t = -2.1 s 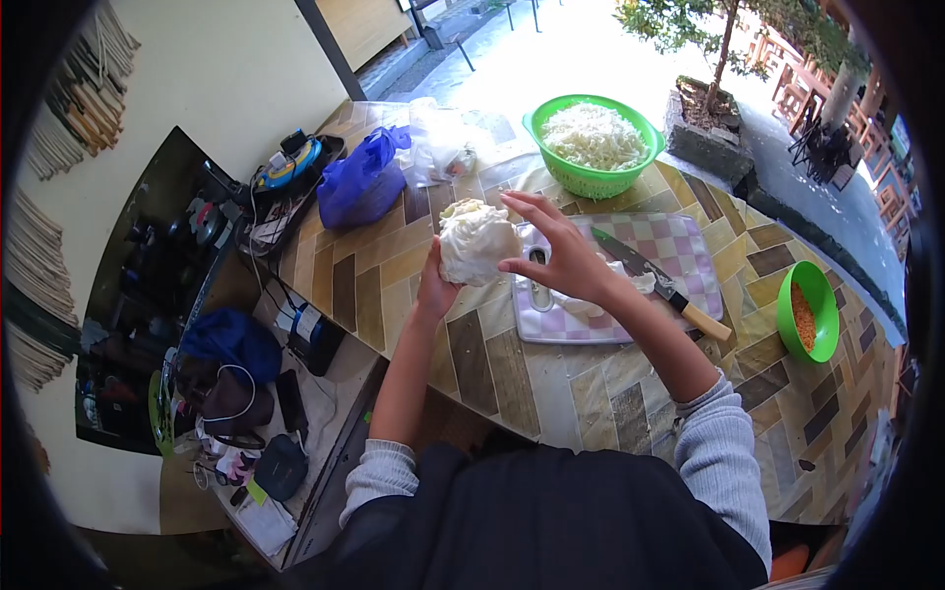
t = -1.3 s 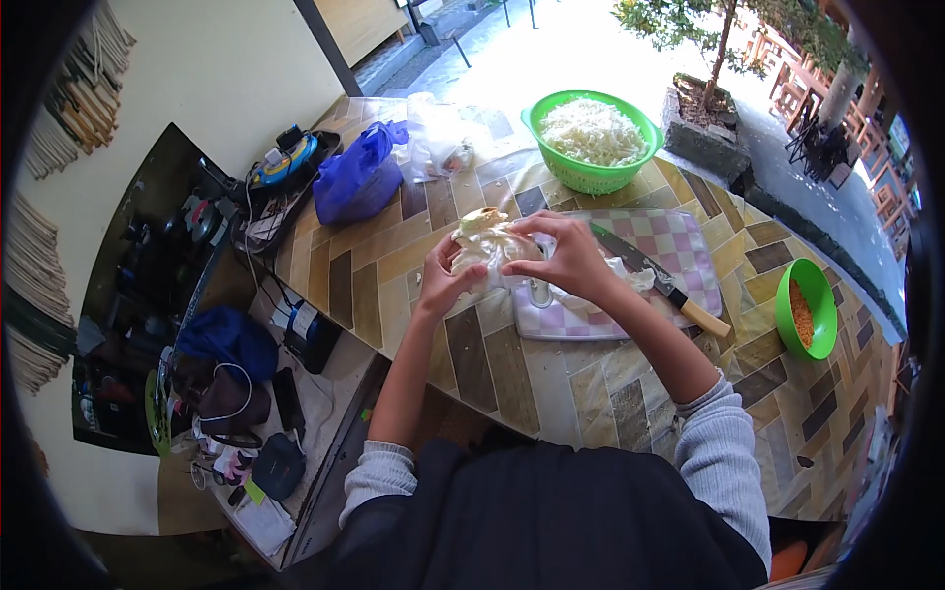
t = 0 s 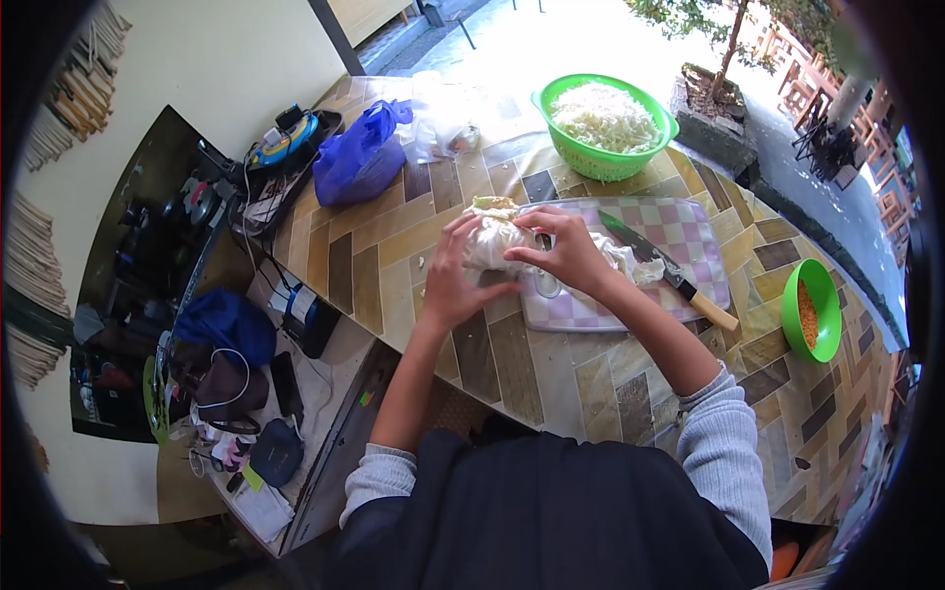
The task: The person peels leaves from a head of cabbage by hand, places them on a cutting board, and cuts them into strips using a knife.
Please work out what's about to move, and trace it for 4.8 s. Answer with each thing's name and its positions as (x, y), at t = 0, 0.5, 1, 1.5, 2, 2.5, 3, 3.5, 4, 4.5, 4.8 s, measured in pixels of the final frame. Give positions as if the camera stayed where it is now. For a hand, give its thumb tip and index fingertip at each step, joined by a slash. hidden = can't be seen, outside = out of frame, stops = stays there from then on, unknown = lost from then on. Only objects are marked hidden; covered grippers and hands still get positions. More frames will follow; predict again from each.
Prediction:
white cabbage head: (493, 236) (468, 224) (501, 260) (491, 255) (484, 251) (479, 252) (482, 252) (482, 255) (478, 255) (484, 256) (496, 262)
left hand: (515, 274)/(480, 218) (438, 232)/(444, 212) (480, 282)/(490, 222) (489, 282)/(479, 223) (498, 266)/(469, 223) (496, 264)/(466, 224) (499, 267)/(466, 225) (497, 275)/(470, 226) (498, 274)/(466, 229) (503, 278)/(470, 230) (516, 291)/(484, 232)
right hand: (510, 252)/(515, 226) (546, 208)/(542, 191) (524, 266)/(506, 230) (516, 253)/(498, 240) (513, 216)/(509, 187) (476, 240)/(495, 186) (512, 190)/(507, 152) (502, 253)/(488, 227) (497, 236)/(484, 226) (505, 233)/(488, 227) (516, 246)/(483, 233)

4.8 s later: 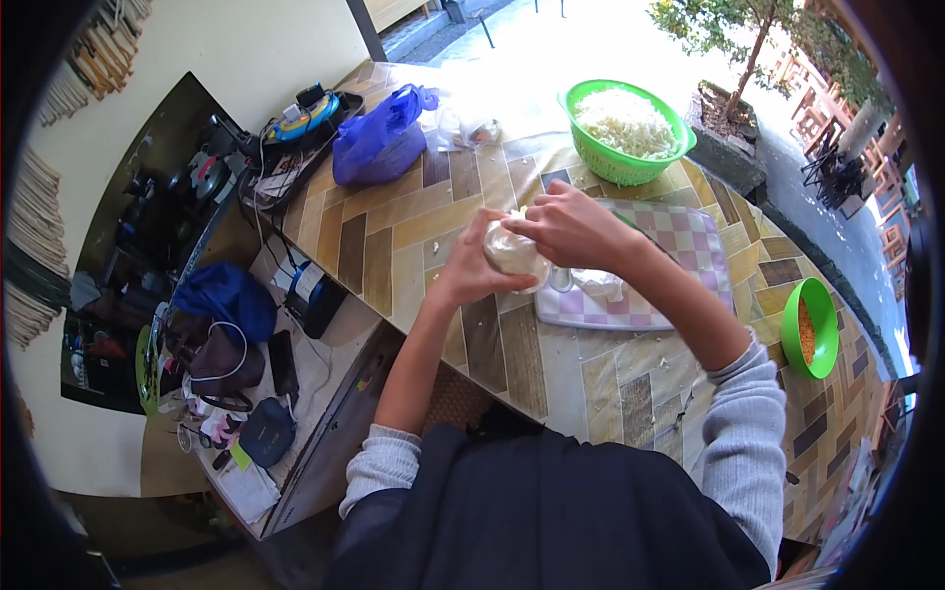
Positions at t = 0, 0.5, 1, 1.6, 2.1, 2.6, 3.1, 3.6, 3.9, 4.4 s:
white cabbage head: (515, 251) (534, 262) (523, 260) (518, 263) (514, 253) (510, 240) (505, 259) (503, 258) (500, 253) (495, 249)
left hand: (533, 281)/(505, 221) (540, 302)/(525, 236) (537, 300)/(519, 228) (531, 301)/(513, 229) (535, 289)/(505, 225) (539, 273)/(501, 219) (522, 295)/(493, 230) (518, 294)/(487, 230) (514, 289)/(485, 226) (516, 285)/(480, 227)
right hand: (537, 236)/(506, 221) (548, 211)/(530, 208) (546, 278)/(530, 249) (535, 278)/(516, 254) (528, 266)/(528, 235) (512, 248)/(526, 224) (530, 250)/(531, 238) (532, 241)/(541, 237) (534, 253)/(545, 244) (523, 251)/(538, 246)

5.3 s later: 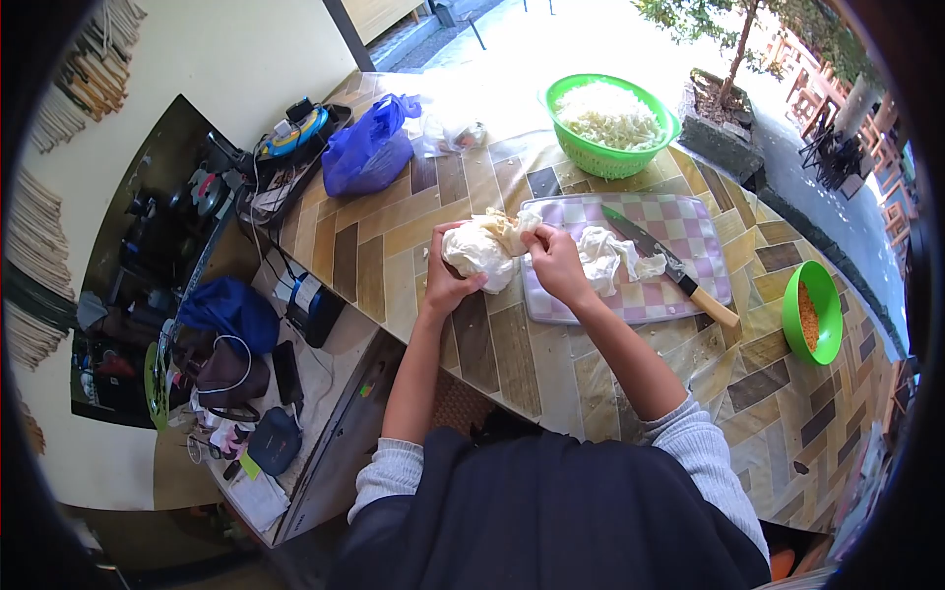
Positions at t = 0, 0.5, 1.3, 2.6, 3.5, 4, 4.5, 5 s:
white cabbage head: (480, 251) (479, 221) (475, 235) (475, 223) (488, 216) (489, 214) (457, 223) (441, 222)
wooden-handled knife: (672, 265) (672, 265) (676, 274) (504, 234) (508, 210) (507, 206) (510, 200) (542, 205)
small cabbage leaf: (526, 230) (570, 249) (645, 284) stops
left hand: (487, 275)/(460, 223) (458, 238)/(461, 191) (452, 235)/(454, 215) (476, 195)/(463, 187) (491, 188)/(479, 184) (493, 192)/(482, 185) (448, 194)/(435, 186) (410, 202)/(410, 192)
right hand: (524, 231)/(521, 239) (629, 237)/(631, 215) (690, 306)/(690, 295) (519, 265)/(538, 271) (515, 257)/(529, 264) (509, 249)/(521, 254) (534, 245)/(550, 250) (560, 262)/(582, 232)

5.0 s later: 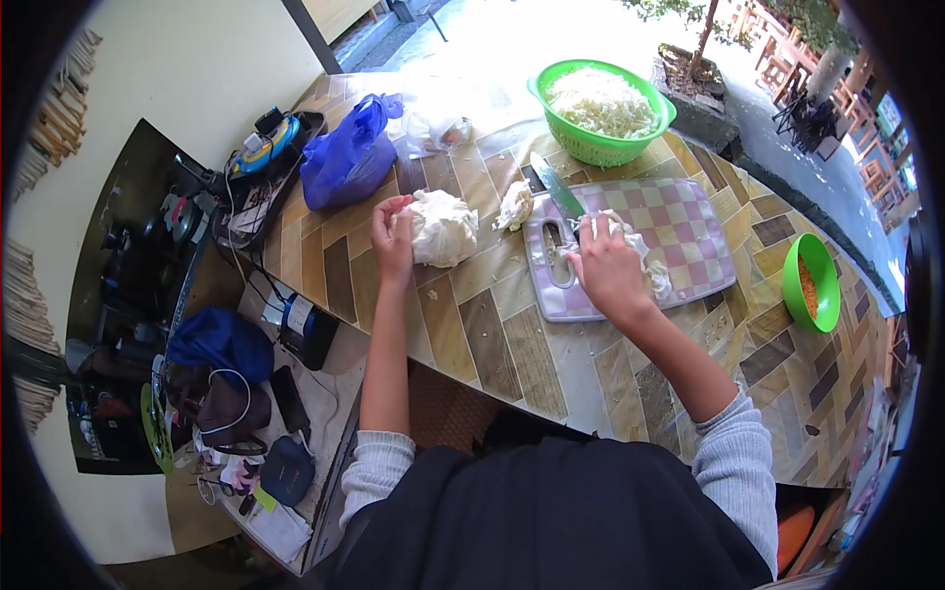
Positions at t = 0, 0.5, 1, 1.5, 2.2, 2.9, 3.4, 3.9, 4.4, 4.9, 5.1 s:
cabbage core piece: (514, 206) (514, 206) (519, 204) (515, 201) (529, 204) (535, 205) (535, 196) (483, 93) hidden hidden hidden
clear plastic bag: (434, 122) (434, 122) (434, 122) (434, 122) (434, 122) (434, 122) (434, 122) (434, 122) (429, 117) (448, 124) (453, 133)
left hand: (404, 209)/(402, 199) (422, 219)/(409, 199) (519, 227)/(507, 204) (513, 222)/(501, 206) (532, 219)/(509, 196) (537, 224)/(519, 203) (531, 216)/(536, 212) (454, 134)/(431, 109) (409, 79)/(406, 81) (437, 127)/(436, 108) (443, 129)/(442, 129)
right hand: (570, 259)/(589, 226) (552, 265)/(558, 208) (541, 237)/(541, 234) (567, 187)/(556, 200) (565, 168)/(559, 186) (572, 196)/(578, 195) (549, 195)/(539, 201) (501, 89)/(492, 92) (447, 129)/(450, 134) (433, 114)/(432, 96) (415, 107)/(435, 96)

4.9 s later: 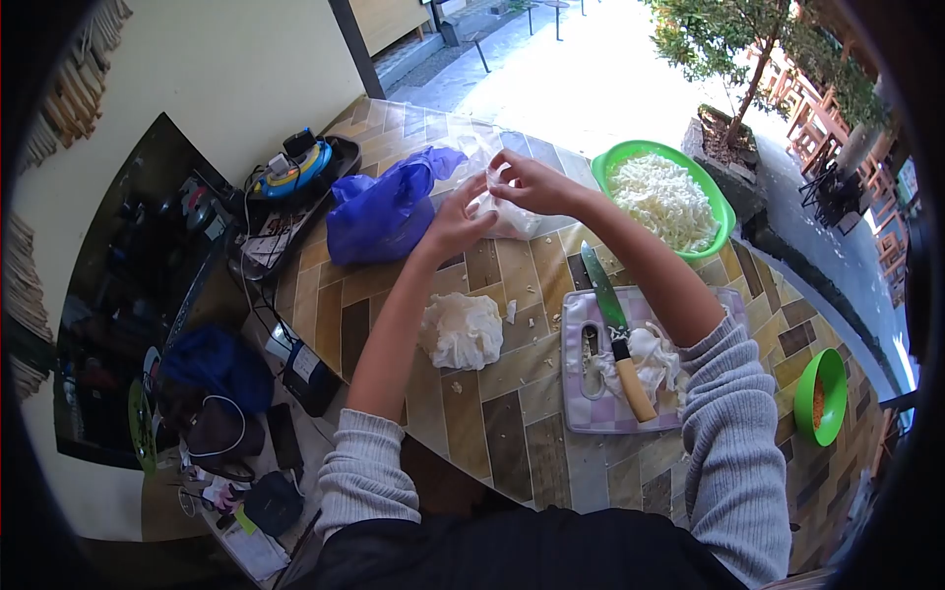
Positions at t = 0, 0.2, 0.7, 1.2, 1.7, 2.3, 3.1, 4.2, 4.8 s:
wooden-handled knife: (616, 330) (616, 330) (616, 330) (616, 330) (616, 330) (616, 322) (642, 338) (719, 375) (722, 361)
clear plastic bag: (499, 199) (504, 210) (506, 216) (513, 228) (505, 213) stops
pile of cabbage leaves: (642, 363) (642, 363) (642, 363) (642, 363) (642, 363) (642, 363) (634, 381) (606, 337) (606, 337)
left hand: (488, 202)/(489, 178) (494, 206)/(493, 203) (507, 212)/(499, 205) (511, 221)/(505, 224) (505, 196)/(484, 181) (550, 349)/(543, 305) (643, 378)/(648, 355) (684, 389)/(679, 368) (691, 356)/(693, 346)
right hand: (487, 189)/(488, 165) (470, 181)/(490, 164) (519, 175)/(525, 186) (520, 217)/(529, 188) (557, 214)/(562, 192) (623, 360)/(622, 348) (651, 364)/(660, 330) (723, 412)/(731, 386) (726, 395)/(738, 363)

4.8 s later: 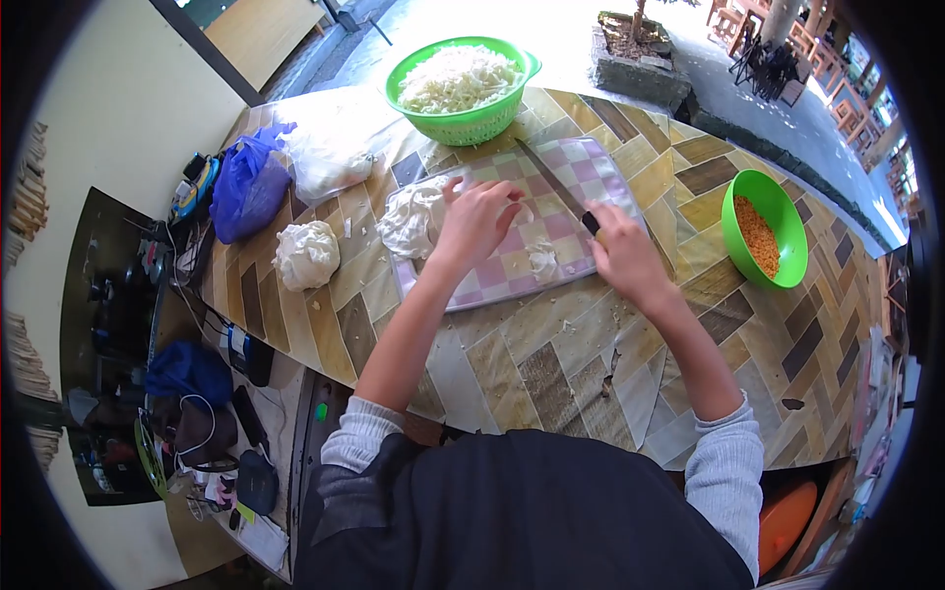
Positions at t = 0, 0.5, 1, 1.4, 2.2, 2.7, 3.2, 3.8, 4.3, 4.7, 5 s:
wooden-handled knife: (576, 206) (562, 210) (548, 218) (539, 218) (557, 215) (547, 213) (542, 202) (543, 213) stops
left hand: (517, 207)/(517, 197) (528, 227)/(531, 212) (533, 238)/(534, 216) (532, 246)/(532, 218) (536, 230)/(537, 210) (533, 233)/(534, 212) (531, 233)/(532, 211) stops
right hand: (593, 241)/(590, 201) (577, 245)/(573, 205) (564, 258)/(563, 217) (561, 270)/(558, 222) (576, 249)/(571, 207) (564, 257)/(562, 217) (557, 249)/(556, 205) (554, 258)/(559, 216) (555, 273)/(553, 224) (554, 257)/(554, 211) (554, 271)/(552, 223)

